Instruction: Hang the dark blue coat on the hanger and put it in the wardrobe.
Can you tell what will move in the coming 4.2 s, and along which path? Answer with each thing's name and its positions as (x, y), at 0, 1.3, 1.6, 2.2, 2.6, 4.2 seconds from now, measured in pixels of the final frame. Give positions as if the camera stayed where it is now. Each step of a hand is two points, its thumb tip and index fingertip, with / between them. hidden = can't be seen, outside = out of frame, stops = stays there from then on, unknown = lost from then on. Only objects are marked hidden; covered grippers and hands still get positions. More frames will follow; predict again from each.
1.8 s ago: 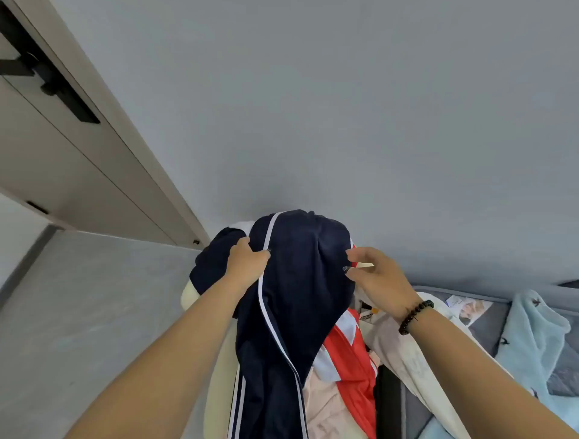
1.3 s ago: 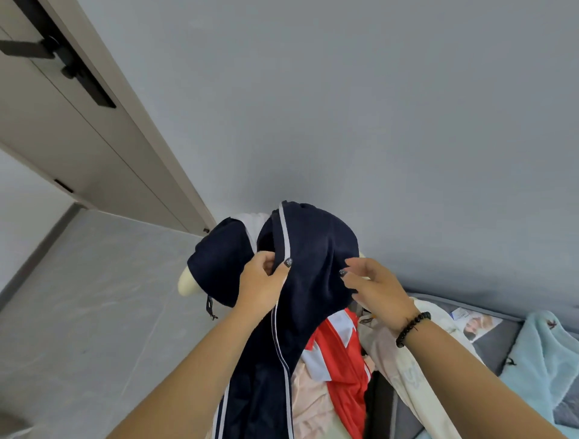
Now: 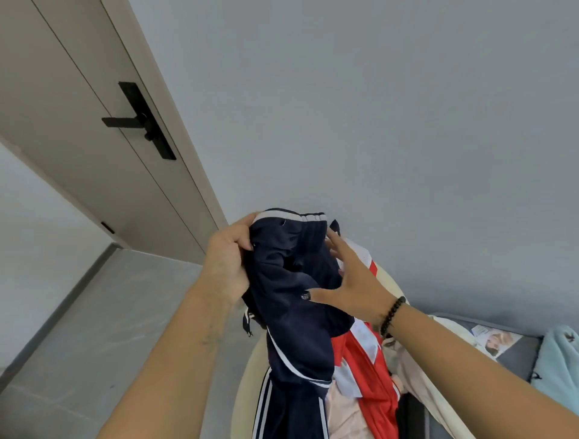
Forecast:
navy track pants with white stripes: (291, 303) (287, 292) (300, 297) (435, 343) outside (460, 365)
dark blue and white coat: (335, 249) (335, 249) (335, 249) (335, 249) (335, 249) (295, 266)
left hand: (253, 250)/(281, 225) (256, 279)/(256, 272) (319, 242)/(324, 231) (440, 302)/(435, 309) (455, 331)/(463, 325) (256, 279)/(255, 278)
right hand: (303, 290)/(315, 232) (434, 231)/(432, 211) (303, 322)/(347, 219) (471, 308)/(482, 293) (536, 381)/(549, 386) (328, 292)/(321, 285)

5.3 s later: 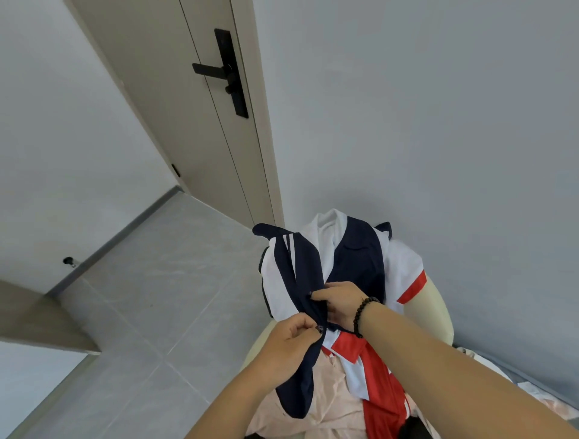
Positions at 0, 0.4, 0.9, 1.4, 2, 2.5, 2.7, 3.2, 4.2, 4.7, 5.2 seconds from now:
dark blue and white coat: (312, 276) (317, 279) (336, 293) (329, 288) (339, 287) (347, 286) (321, 303) outside hidden outside outside
left hand: (320, 329)/(321, 340) (298, 311)/(308, 306) (309, 296)/(320, 288) (300, 270)/(298, 262) (306, 261)/(307, 270) (320, 213)/(323, 212) (306, 185)/(322, 174) outside outside unknown
right hand: (308, 299)/(306, 297) (329, 309)/(319, 289) (359, 338)/(344, 326) (354, 296)/(345, 288) (373, 311)/(362, 303) (354, 259)/(361, 233) (311, 245)/(318, 215) (123, 189)/(64, 190) unknown

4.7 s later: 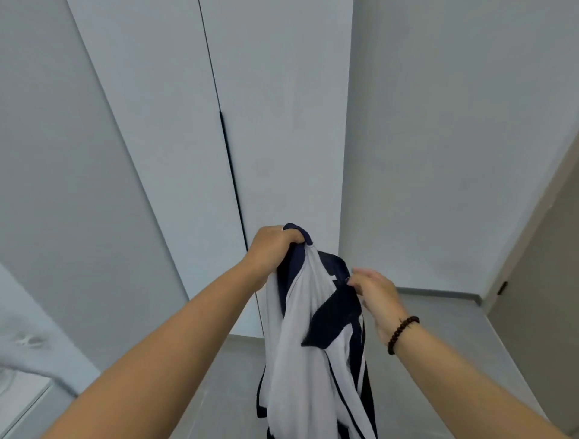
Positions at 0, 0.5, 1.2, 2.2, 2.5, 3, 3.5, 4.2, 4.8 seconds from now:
dark blue and white coat: (312, 335) (256, 292) (147, 241) (175, 194) (163, 198) (149, 222) (187, 237) (243, 263) (270, 265)
white wardrobe door with black handle: (285, 172) (285, 172) (285, 172) (279, 136) (287, 142) (281, 161) (281, 166) (335, 177) (351, 172)
left hand: (301, 242)/(312, 245) (231, 219)/(233, 215) (134, 183)/(132, 188) (174, 159)/(178, 164) (169, 164)/(170, 171) (169, 182)/(171, 189) (212, 187)/(219, 188) (265, 210)/(271, 216) (280, 193)/(289, 198)
right hand: (344, 284)/(344, 276) (306, 291)/(296, 298) (179, 222)/(186, 224) (227, 149)/(228, 152) (227, 151)/(226, 153) (220, 166)/(219, 167) (228, 182)/(224, 181) (303, 199)/(315, 200) (327, 209)/(351, 197)

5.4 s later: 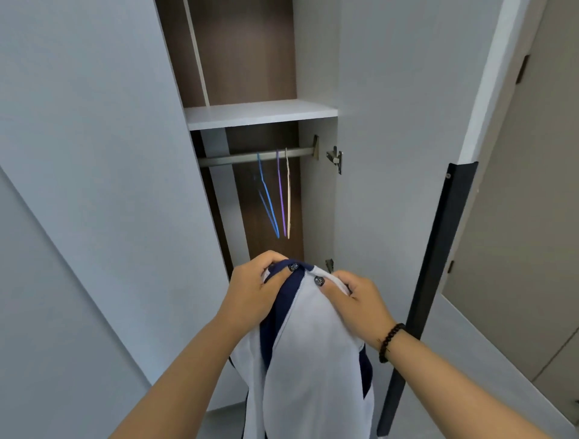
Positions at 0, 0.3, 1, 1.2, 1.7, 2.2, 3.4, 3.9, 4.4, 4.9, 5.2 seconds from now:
dark blue and white coat: (306, 353) (264, 319) (248, 288) (248, 288) (237, 316) (234, 370) outside (183, 436) (288, 380) (254, 319) (228, 277)
plain white wardrobe door: (122, 217) (122, 217) (139, 204) (140, 210) (126, 236) (111, 262) (27, 275) (48, 306) stops
left hand: (289, 263)/(298, 265) (254, 256)/(256, 259) (212, 251)/(217, 236) (212, 253)/(217, 241) (202, 290)/(199, 280) (161, 335)/(161, 320) outside (177, 388)/(178, 391) (229, 328)/(235, 324) (212, 281)/(217, 278) (214, 248)/(219, 249)
right hand: (319, 279)/(325, 297) (280, 247)/(283, 261) (254, 240)/(264, 251) (255, 238)/(268, 246) (228, 256)/(247, 264) (211, 303)/(233, 312) (52, 388)/(72, 400) (153, 359)/(174, 367) (287, 298)/(289, 298) (263, 259)/(264, 260) (247, 218)/(244, 217)

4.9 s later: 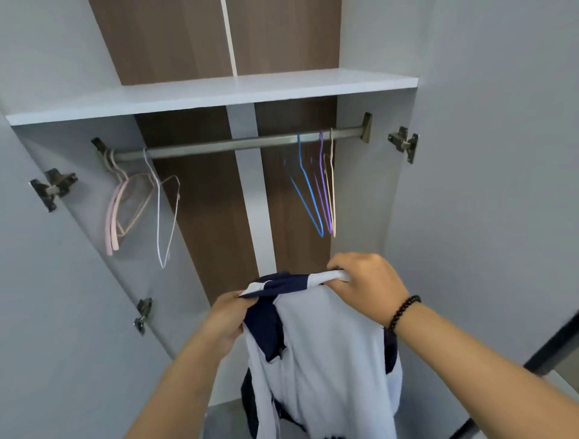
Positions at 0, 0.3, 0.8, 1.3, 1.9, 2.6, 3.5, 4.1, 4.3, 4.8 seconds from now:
dark blue and white coat: (321, 353) (280, 292) (266, 259) (271, 234) (271, 240) (220, 414) outside outside outside outside
peach wire hanger: (333, 184) (333, 184) (333, 184) (333, 187) (347, 174) (351, 275) outside outside outside outside
left hand: (261, 296)/(267, 293) (258, 251)/(263, 252) (252, 212)/(259, 218) (265, 184)/(273, 191) (265, 180)/(260, 196) (200, 305)/(193, 330) outside outside outside outside
right hand: (331, 276)/(333, 277) (306, 220)/(303, 218) (294, 228)/(293, 224) (328, 200)/(331, 202) (352, 181)/(349, 188) (383, 312)/(391, 347) outside outside outside outside

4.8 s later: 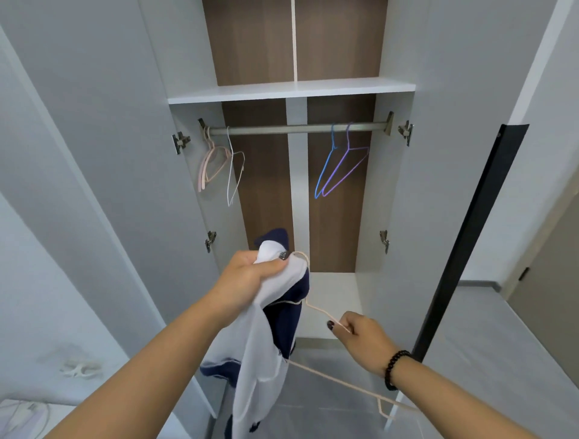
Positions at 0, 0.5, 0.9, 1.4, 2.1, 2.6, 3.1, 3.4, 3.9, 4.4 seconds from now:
dark blue and white coat: (258, 330) (261, 306) (233, 298) (209, 326) (144, 303) (128, 344) (197, 316) (221, 307) (232, 298) (217, 320)
peach wire hanger: (306, 330) (286, 256) (292, 250) (268, 285) (183, 220) (169, 258) (240, 240) (264, 218) (233, 211) (184, 273)
left hand: (292, 262)/(286, 274) (243, 269)/(246, 274) (200, 213)/(203, 207) (220, 252)/(212, 268) (107, 237)/(142, 239) (102, 271)/(132, 272) (198, 247)/(209, 257) (211, 230)/(218, 246) (176, 211)/(184, 227) (137, 251)/(82, 275)
right hand: (332, 322)/(347, 338) (322, 256)/(339, 278) (326, 251)/(340, 274) (334, 293)/(336, 281) (187, 290)/(188, 262) (144, 306)/(140, 303) (230, 301)/(223, 303) (246, 287)/(243, 295) (262, 296)/(280, 289) (316, 276)/(325, 273)

